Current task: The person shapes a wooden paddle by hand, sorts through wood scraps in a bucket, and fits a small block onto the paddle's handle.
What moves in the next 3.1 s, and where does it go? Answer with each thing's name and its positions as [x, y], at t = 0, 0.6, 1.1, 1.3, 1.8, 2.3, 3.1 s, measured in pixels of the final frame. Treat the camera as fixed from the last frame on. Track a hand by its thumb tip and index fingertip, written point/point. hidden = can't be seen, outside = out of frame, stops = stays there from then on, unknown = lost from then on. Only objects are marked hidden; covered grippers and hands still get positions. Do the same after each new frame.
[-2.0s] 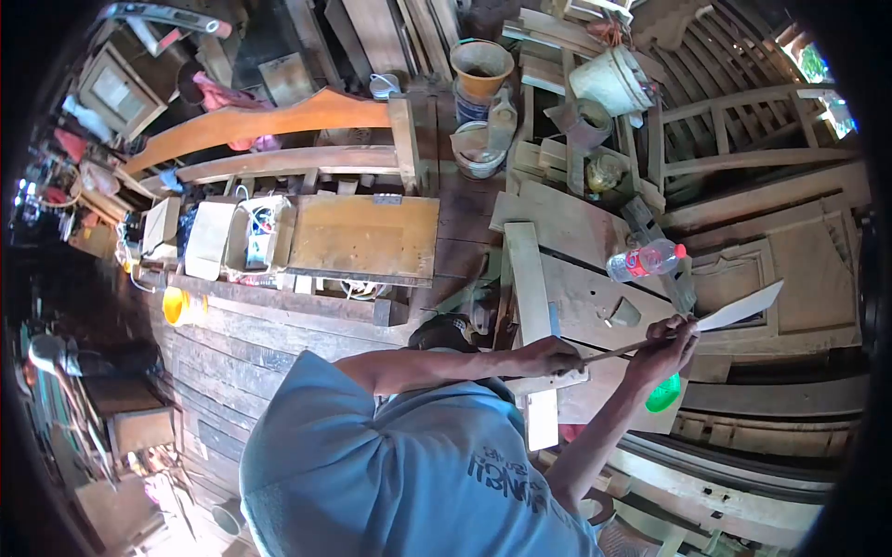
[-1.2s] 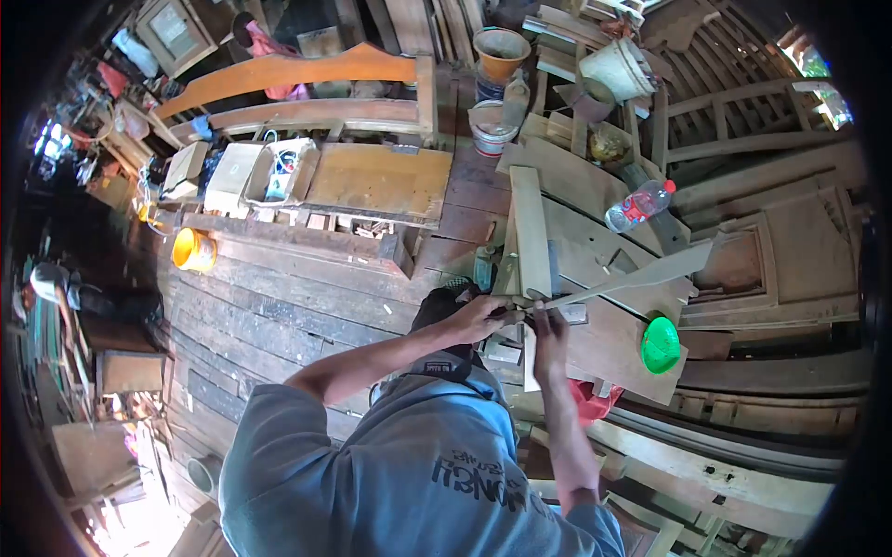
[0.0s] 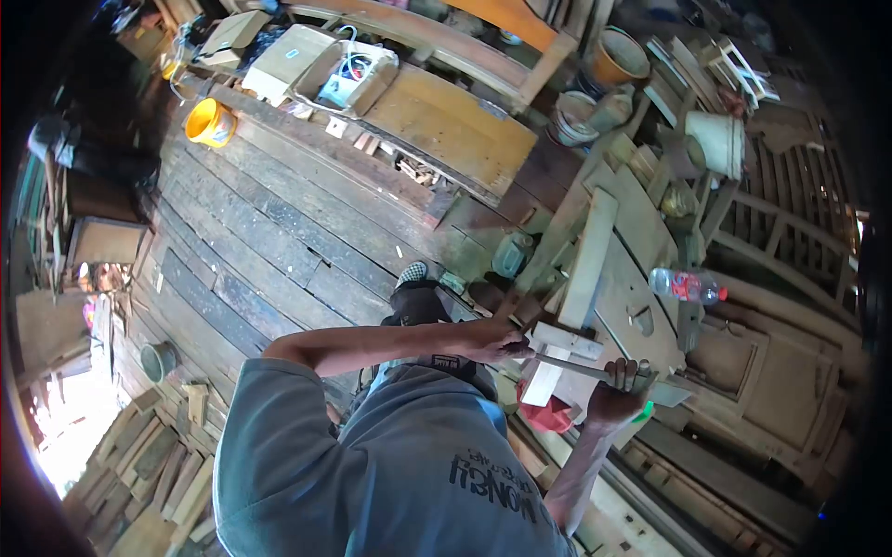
wooden paddle: [602, 375] [385, 254] [339, 287] [352, 286] [344, 271] [355, 234] [363, 236]
left hand: [528, 357]/[516, 353] [330, 289]/[320, 309] [317, 325]/[321, 345] [329, 309]/[332, 327] [316, 283]/[317, 283] [339, 240]/[339, 242] [352, 233]/[353, 232]
right hand: [655, 370]/[641, 371] [412, 221]/[397, 223] [409, 181]/[419, 168] [407, 188]/[417, 177] [404, 188]/[415, 176] [405, 191]/[417, 177] [404, 179]/[400, 163]

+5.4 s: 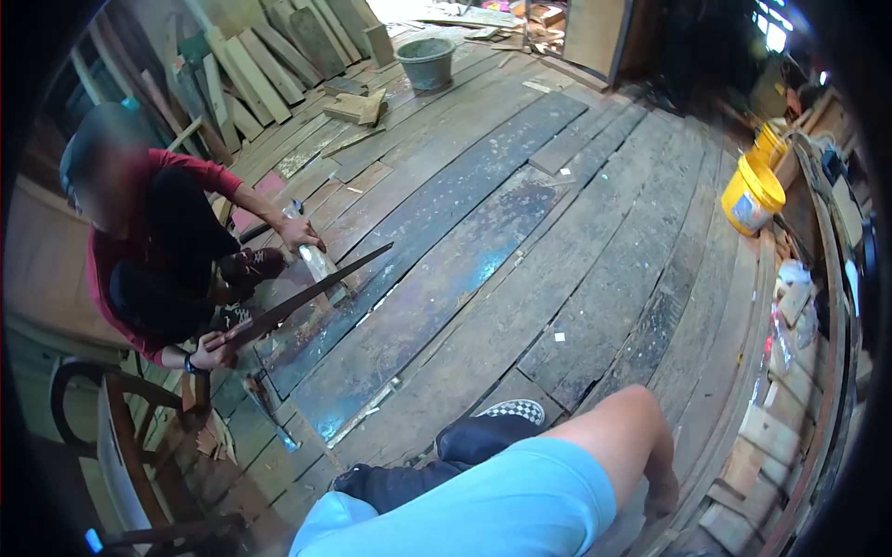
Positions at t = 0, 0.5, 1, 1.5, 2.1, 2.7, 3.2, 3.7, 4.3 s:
wooden paddle: hidden [597, 528] [613, 519] [644, 480] [658, 485] [646, 487] [630, 487] [628, 483] [667, 447]
small pale wooden block: hidden outside outside [719, 556] [674, 502] [671, 499] [644, 509] [638, 510] [655, 497]
left hand: [642, 524]/[642, 512] [599, 505]/[598, 503] [611, 503]/[606, 497] [636, 469]/[626, 463] [644, 479]/[636, 477] [637, 479]/[636, 483] [623, 477]/[618, 482] [623, 474]/[617, 478] [665, 457]/[663, 452]
right hand: outside/[705, 555] outside outside outside [659, 518]/[671, 514] [658, 519]/[675, 506] [639, 525]/[649, 517] [631, 530]/[643, 518] [642, 508]/[660, 504]

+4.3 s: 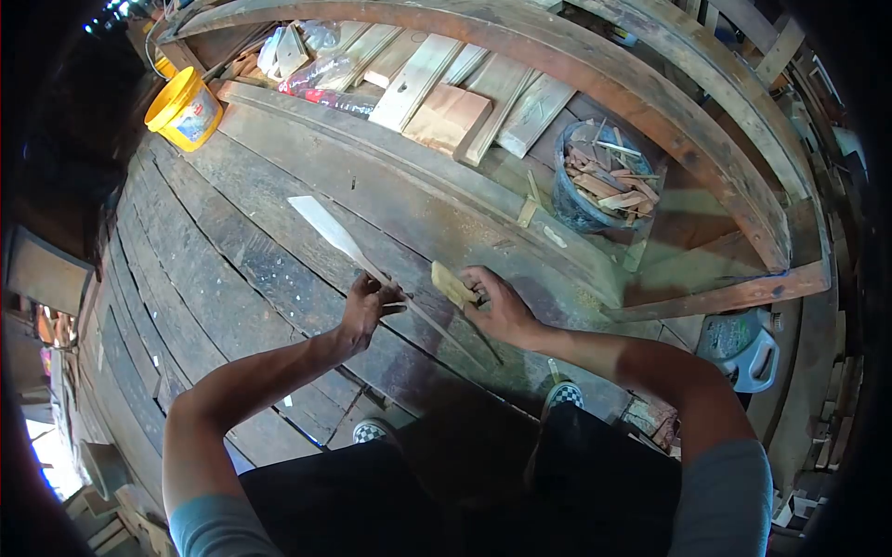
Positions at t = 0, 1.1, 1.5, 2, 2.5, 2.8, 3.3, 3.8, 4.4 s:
wooden paddle: [382, 278] [378, 267] [371, 262] [369, 247] [370, 244] [367, 242] [373, 243] [372, 229] [365, 241]
small pale wooden block: [453, 285] [464, 309] [461, 311] [447, 314] [449, 318] [451, 320] [453, 322] [450, 315] [453, 306]
left hand: [394, 281]/[391, 278] [378, 262]/[374, 260] [377, 259]/[373, 259] [375, 246]/[373, 246] [374, 242]/[372, 242] [373, 242]/[371, 241] [378, 245]/[379, 239] [422, 291]/[414, 263] [427, 299]/[418, 267]
right hand: [467, 304]/[465, 275] [474, 328]/[466, 298] [471, 328]/[464, 300] [451, 331]/[443, 304] [453, 336]/[444, 323] [455, 340]/[450, 330] [457, 342]/[456, 332] [453, 337]/[456, 327] [461, 322]/[468, 301]

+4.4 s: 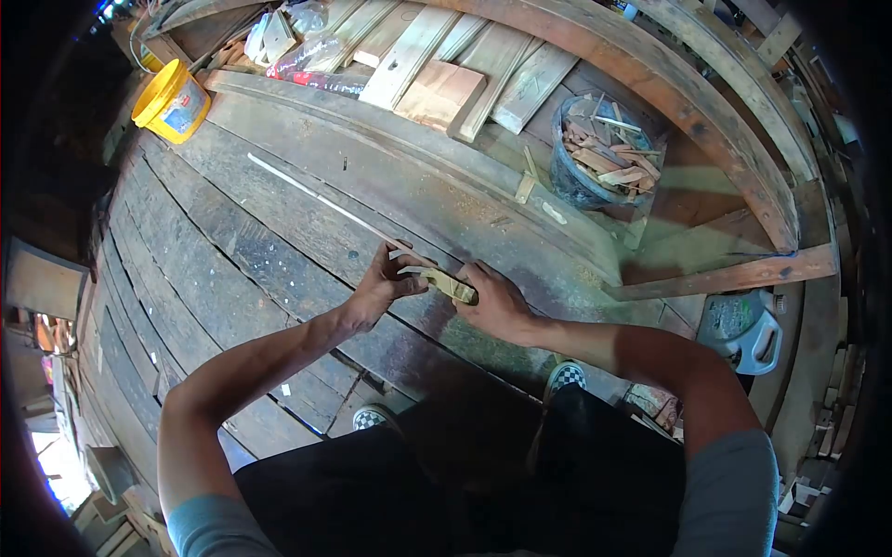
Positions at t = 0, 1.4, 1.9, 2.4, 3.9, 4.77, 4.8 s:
wooden paddle: [357, 221] [332, 194] [326, 189] [321, 184] [334, 194] [361, 221] [361, 219]
small pale wooden block: [450, 285] [480, 270] [479, 277] [477, 272] [475, 291] [623, 125] [621, 127]
left hand: [424, 280]/[413, 247] [386, 215]/[388, 214] [390, 219]/[393, 215] [394, 216]/[393, 211] [391, 226]/[390, 222] [391, 250]/[390, 252] [393, 250]/[391, 252]
right hand: [460, 302]/[466, 281] [479, 285]/[490, 267] [476, 296]/[482, 277] [476, 295]/[478, 281] [476, 309]/[481, 294] [619, 135]/[634, 117] [622, 138]/[639, 121]

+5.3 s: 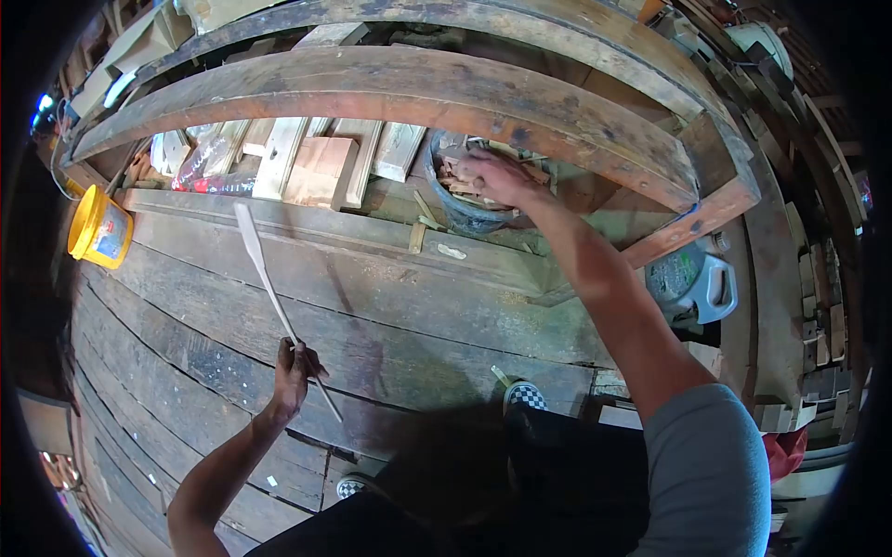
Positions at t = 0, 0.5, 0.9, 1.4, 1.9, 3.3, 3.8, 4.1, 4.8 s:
wooden paddle: [282, 315] [298, 299] [299, 299] [299, 300] [303, 302] [304, 305] [306, 308] [308, 308] [313, 309]
right hand: [477, 185]/[459, 163] [481, 182]/[457, 162] [503, 114]/[513, 94] [477, 172]/[470, 154] [477, 165]/[466, 152] [502, 120]/[498, 101] [482, 137]/[487, 113] [490, 174]/[470, 160] [446, 200]/[444, 169]

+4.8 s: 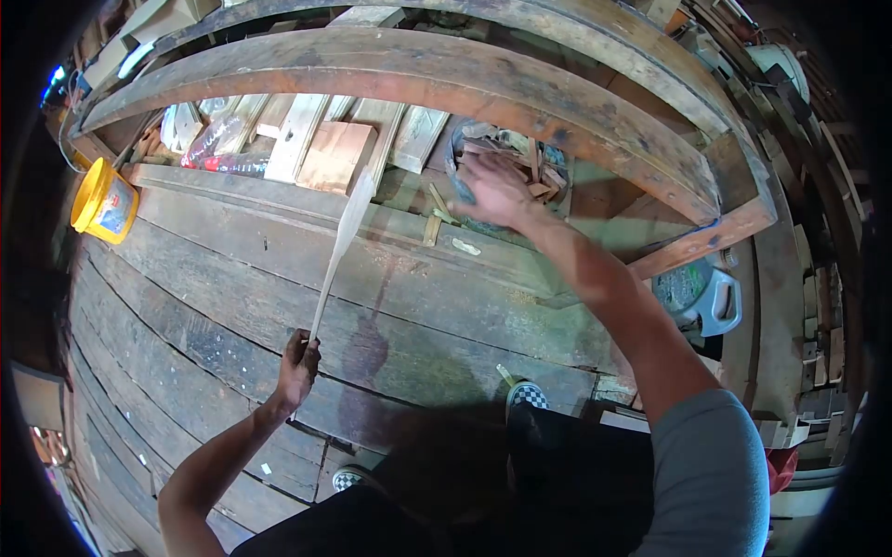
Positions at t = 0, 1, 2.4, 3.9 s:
wooden paddle: [323, 295] [295, 320] [285, 355] [297, 360]
blue-grey bucket of wood scraps: [507, 174] [478, 166] [364, 346] [353, 353]
left hand: [317, 342]/[314, 346] [292, 376]/[293, 374] [290, 379]/[292, 381] [306, 383]/[305, 385]
right hand: [466, 194]/[465, 164] [495, 168]/[488, 137] [436, 393]/[421, 389] [390, 354]/[354, 340]

